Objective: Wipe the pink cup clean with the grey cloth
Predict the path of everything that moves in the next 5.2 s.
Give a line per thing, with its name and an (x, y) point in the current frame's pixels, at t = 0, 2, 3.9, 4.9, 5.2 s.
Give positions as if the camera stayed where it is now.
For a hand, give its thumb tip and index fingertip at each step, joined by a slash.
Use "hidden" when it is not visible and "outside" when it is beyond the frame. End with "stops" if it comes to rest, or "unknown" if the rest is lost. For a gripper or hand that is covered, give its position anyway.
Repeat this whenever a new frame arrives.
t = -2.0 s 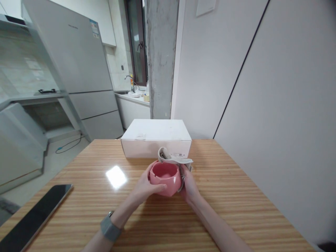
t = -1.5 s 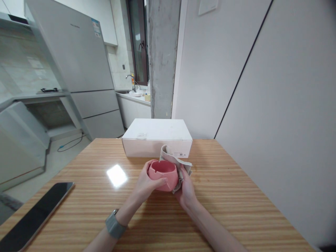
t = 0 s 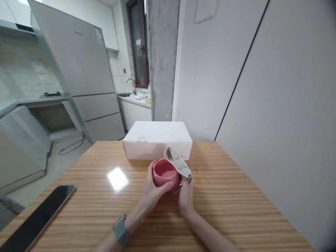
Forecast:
pink faceted cup: (166, 175) (170, 177) (215, 171) stops
grey cloth: (180, 165) (180, 162) (235, 218) (241, 222) (241, 222)
left hand: (172, 181)/(157, 161) (166, 175)/(163, 167) (227, 176)/(205, 154) (163, 222)/(163, 230) (162, 222)/(162, 230)
right hand: (181, 171)/(180, 165) (178, 170)/(174, 169) (251, 218)/(241, 196) (179, 223)/(179, 232) (178, 224)/(180, 234)

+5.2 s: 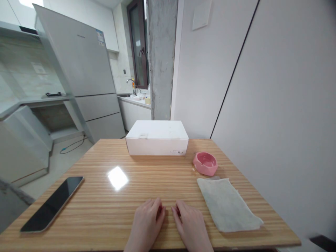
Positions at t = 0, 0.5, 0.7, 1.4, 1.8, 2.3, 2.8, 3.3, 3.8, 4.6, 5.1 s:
pink faceted cup: (205, 164) (205, 164) (205, 164) (205, 164) (205, 164) (205, 164) (205, 164) (203, 166) (129, 162) (125, 164) (125, 164)
grey cloth: (227, 204) (227, 204) (227, 204) (227, 204) (227, 204) (227, 204) (227, 204) (227, 204) (227, 204) (227, 202) (149, 207)
left hand: (161, 206)/(161, 212) (161, 207)/(161, 213) (160, 207)/(161, 213) (160, 207)/(161, 213) (161, 207)/(161, 213) (161, 207)/(161, 213) (212, 186)/(204, 158) (209, 170)/(197, 154) (134, 164)/(122, 153) (156, 181)/(157, 176) (140, 208)/(142, 195)
right hand: (175, 207)/(176, 215) (175, 207)/(176, 215) (175, 207)/(176, 214) (176, 208)/(176, 215) (176, 207)/(176, 215) (176, 207)/(176, 215) (178, 206)/(176, 213) (179, 207)/(176, 210) (176, 205)/(176, 213) (218, 219)/(215, 213) unknown

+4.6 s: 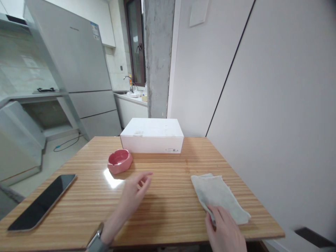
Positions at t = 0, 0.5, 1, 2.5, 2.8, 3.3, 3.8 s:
grey cloth: (218, 197) (142, 204) hidden (97, 204) stops
left hand: (149, 178)/(151, 173) (132, 205)/(135, 192) unknown

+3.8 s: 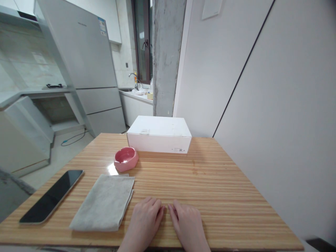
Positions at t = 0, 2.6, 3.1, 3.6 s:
pink faceted cup: (126, 160) (165, 161) stops
grey cloth: (106, 203) (106, 203) (126, 199) (142, 196)
left hand: (160, 206)/(160, 214) (166, 171)/(158, 149) unknown
right hand: (172, 204)/(173, 213) (174, 206)/(174, 215) (174, 207)/(173, 214) (172, 211)/(165, 209)

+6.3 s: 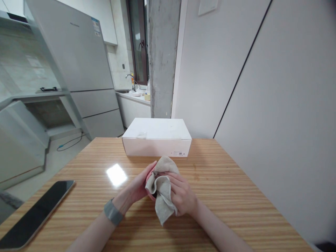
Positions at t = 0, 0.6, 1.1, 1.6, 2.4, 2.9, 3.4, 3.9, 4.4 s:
pink faceted cup: (155, 181) (158, 178) (164, 174) (161, 180) (162, 177) (165, 176) (168, 175) (158, 192) (169, 174)
grey cloth: (164, 188) (168, 177) (176, 174) (171, 184) (173, 182) (172, 186) (179, 178) (169, 196) (179, 179)
left hand: (157, 162)/(164, 172) (159, 162)/(164, 168) (158, 163)/(165, 167) (163, 166)/(169, 165) (159, 163)/(170, 168) unknown
right hand: (164, 204)/(157, 189) (163, 191)/(159, 180) (168, 188)/(164, 176) (164, 195)/(161, 188) (167, 193)/(163, 186) (166, 197)/(164, 192) (174, 192)/(169, 182) (165, 202)/(162, 199) (174, 191)/(171, 186)

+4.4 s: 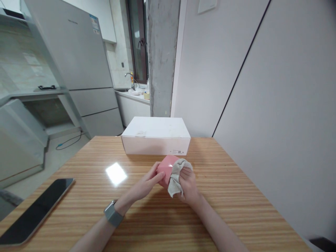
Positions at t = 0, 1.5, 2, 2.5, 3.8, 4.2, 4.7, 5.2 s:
pink faceted cup: (167, 172) hidden (165, 177) (164, 178) (158, 165) (164, 182) (163, 174) (172, 173)
grey cloth: (177, 176) (175, 184) (174, 180) (174, 183) (186, 159) (173, 161) (175, 162) (182, 158)
right hand: (172, 188)/(169, 183) (172, 193)/(168, 190) (171, 192)/(165, 185) (171, 195)/(163, 184) (192, 155)/(187, 153) (175, 166)/(169, 167) (176, 162)/(172, 162) (185, 158)/(180, 158)

